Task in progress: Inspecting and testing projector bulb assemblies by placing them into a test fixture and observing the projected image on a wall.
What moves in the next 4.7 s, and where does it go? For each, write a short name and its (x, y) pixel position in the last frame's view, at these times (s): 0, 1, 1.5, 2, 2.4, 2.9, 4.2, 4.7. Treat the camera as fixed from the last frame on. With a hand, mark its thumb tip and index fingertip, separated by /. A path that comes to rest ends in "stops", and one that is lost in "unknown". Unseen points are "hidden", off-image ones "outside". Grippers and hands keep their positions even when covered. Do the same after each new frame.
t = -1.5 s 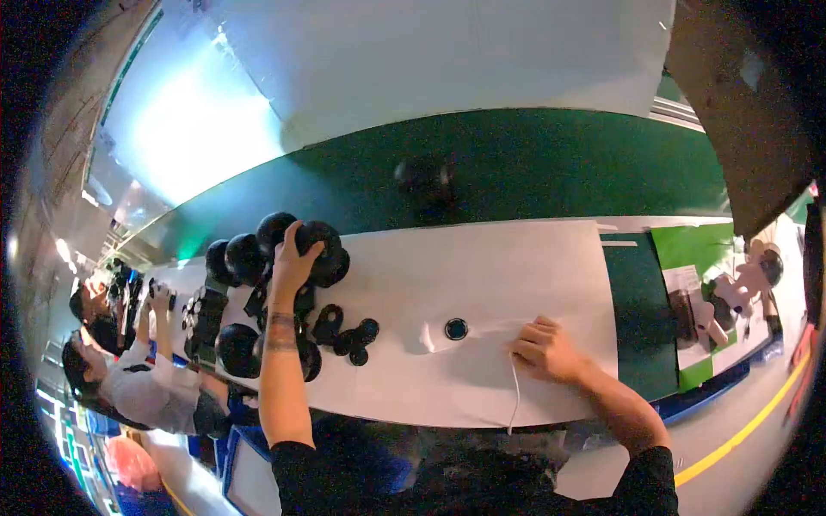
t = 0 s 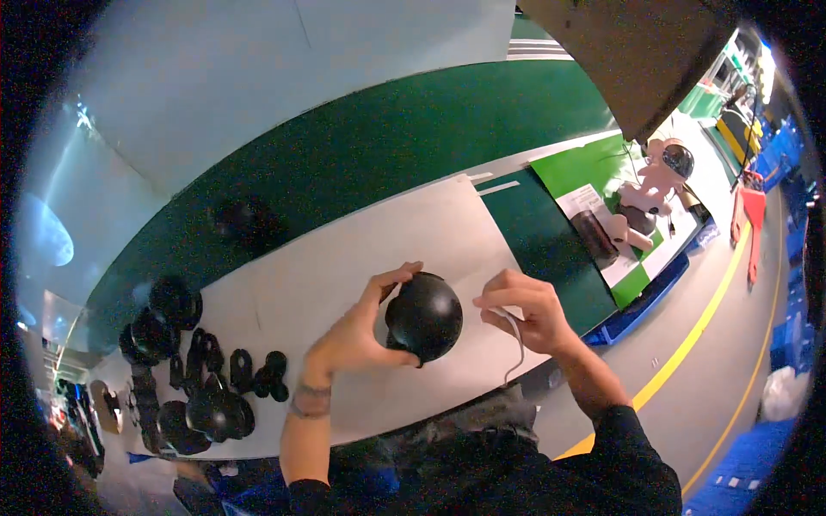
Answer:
white power cable: (520, 343) (430, 379) (440, 379) (426, 370) stops
left hand: (421, 353)/(404, 261) (403, 357)/(422, 292) (417, 344)/(418, 286) (405, 342)/(399, 282) (394, 344)/(395, 347) (353, 402)/(348, 393) (400, 351)/(375, 293) (401, 316)/(394, 305)
right hand: (481, 321)/(476, 305) (448, 342)/(441, 335) (444, 340)/(438, 330) (426, 352)/(418, 304) (426, 359)/(420, 287) (434, 355)/(428, 284) (451, 335)/(435, 315) (437, 347)/(428, 271)

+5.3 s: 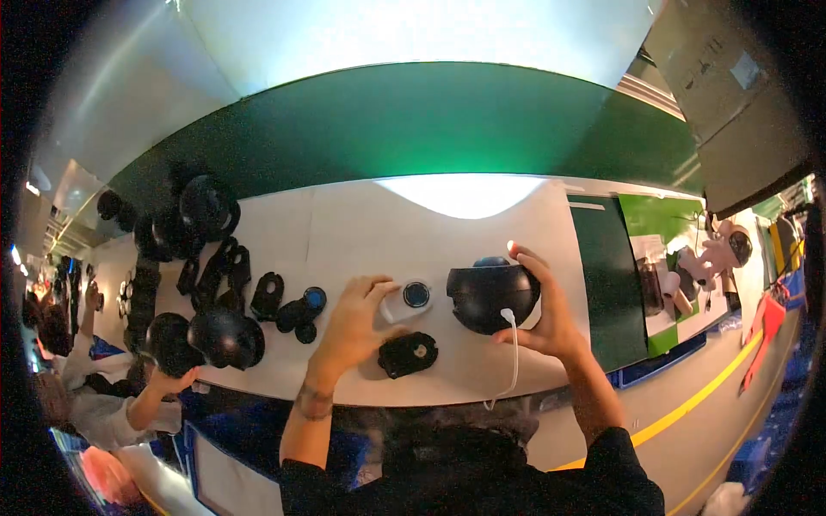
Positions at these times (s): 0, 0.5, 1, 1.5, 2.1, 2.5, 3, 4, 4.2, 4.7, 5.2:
black spherical projector: (492, 297) (495, 293) (471, 282) (466, 278) (461, 274) (445, 277) (462, 277) (449, 282) (438, 290) (438, 296) (440, 303)
white slide holder: (408, 301) (428, 302) hidden hidden hidden hidden hidden hidden hidden hidden hidden
left hand: (408, 325)/(395, 285) (429, 316)/(426, 300) (463, 297)/(436, 242) (456, 295)/(431, 249) (453, 283)/(433, 240) (436, 294)/(413, 244) (450, 299)/(425, 243) (434, 295)/(414, 243) (415, 301)/(405, 248) (415, 306)/(407, 256) (406, 310)/(401, 257)
right hand: (493, 342)/(518, 254) (494, 338)/(523, 252) (472, 325)/(501, 249) (470, 249)/(465, 250) (459, 248)/(446, 219) (449, 256)/(445, 253) (472, 243)/(457, 213) (457, 258)/(446, 224) (448, 251)/(434, 220) (450, 256)/(439, 235) (453, 253)/(435, 231)

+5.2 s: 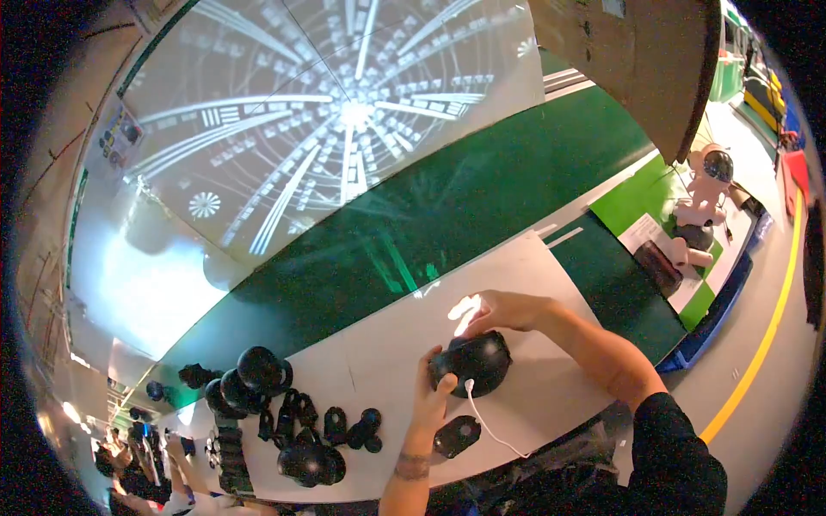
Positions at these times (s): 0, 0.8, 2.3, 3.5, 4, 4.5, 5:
left hand: (451, 374)/(442, 347) (438, 379)/(432, 352) (435, 379)/(429, 354) (435, 377)/(429, 354) (432, 380)/(429, 357) (434, 378)/(432, 353) (427, 378)/(426, 353)
right hand: (462, 336)/(453, 326) (451, 341)/(445, 323) (459, 343)/(446, 331) (454, 341)/(444, 322) (454, 339)/(446, 340) (455, 339)/(443, 329) (448, 335)/(437, 332)

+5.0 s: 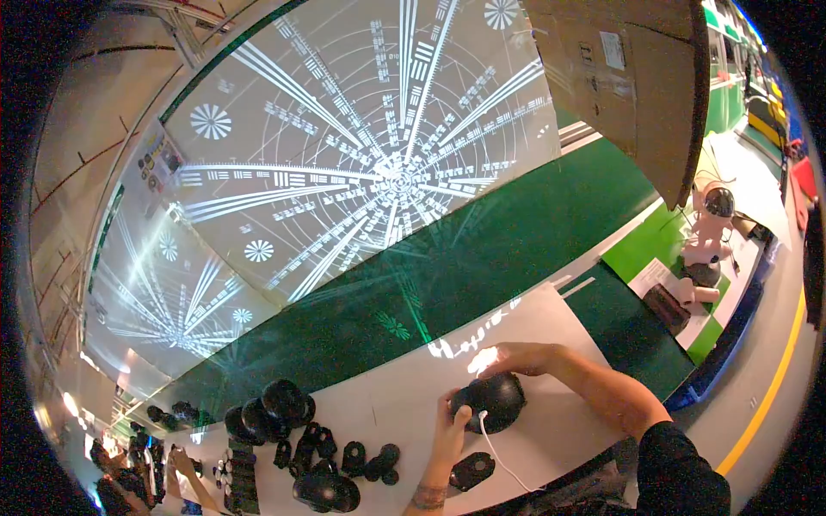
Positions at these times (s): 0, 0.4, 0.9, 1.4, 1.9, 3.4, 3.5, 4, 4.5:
left hand: (466, 406)/(461, 391) (464, 406)/(459, 390) (462, 404)/(458, 389) (464, 405)/(461, 392) (480, 402)/(458, 385) (449, 392)/(446, 381) (449, 392)/(446, 381) (454, 394)/(448, 382) (498, 425)/(462, 378)
right hand: (480, 376)/(470, 375) (480, 376)/(467, 373) (477, 374)/(466, 373) (478, 372)/(470, 371) (502, 390)/(489, 369) (522, 358)/(509, 345) (521, 357)/(509, 345) (525, 358)/(511, 345) (516, 410)/(486, 372)

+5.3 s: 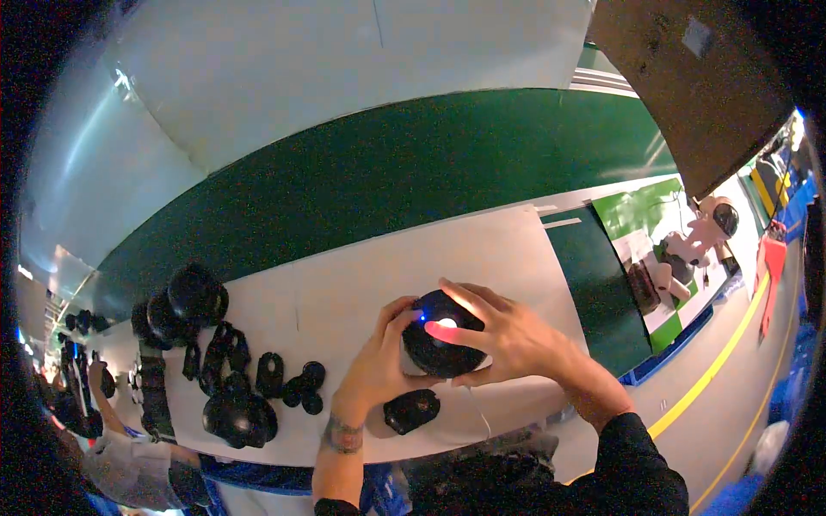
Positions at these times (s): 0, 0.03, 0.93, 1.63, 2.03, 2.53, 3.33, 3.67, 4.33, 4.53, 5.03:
white slide holder: hidden hidden hidden hidden hidden hidden hidden hidden (403, 360) (380, 368) (378, 365)
left hand: (438, 375)/(420, 309) (438, 375)/(420, 309) (443, 378)/(427, 308) (444, 380)/(419, 303) (442, 378)/(427, 298) (444, 380)/(419, 296) (443, 381)/(414, 296) (444, 385)/(408, 296) (401, 353)/(407, 350) (356, 374)/(356, 370) (414, 434)/(407, 407)

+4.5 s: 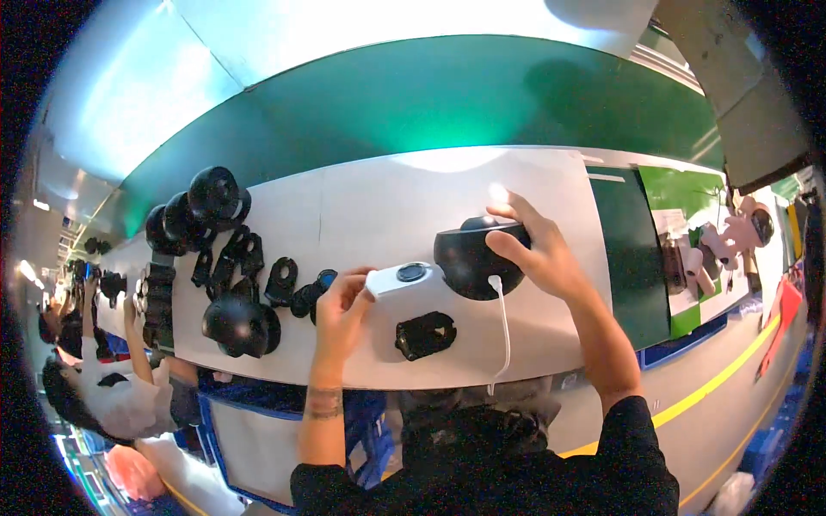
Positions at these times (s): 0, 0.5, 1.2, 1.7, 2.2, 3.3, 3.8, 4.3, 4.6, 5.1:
black spherical projector: (480, 258) (481, 257) (474, 258) (483, 254) (488, 249) (501, 244) (483, 256) stops
left hand: (373, 287)/(373, 284) (420, 361)/(419, 330) (456, 276)/(428, 232) (480, 287)/(445, 225) (485, 283)/(452, 221) (498, 278)/(463, 213) (479, 289)/(451, 227) stops
right hand: (492, 237)/(507, 194) (491, 238)/(504, 198) (483, 245)/(496, 194) (498, 221)/(477, 195) (501, 224)/(481, 188) (515, 219)/(499, 184) (487, 230)/(474, 202) (479, 233)/(467, 207) stops

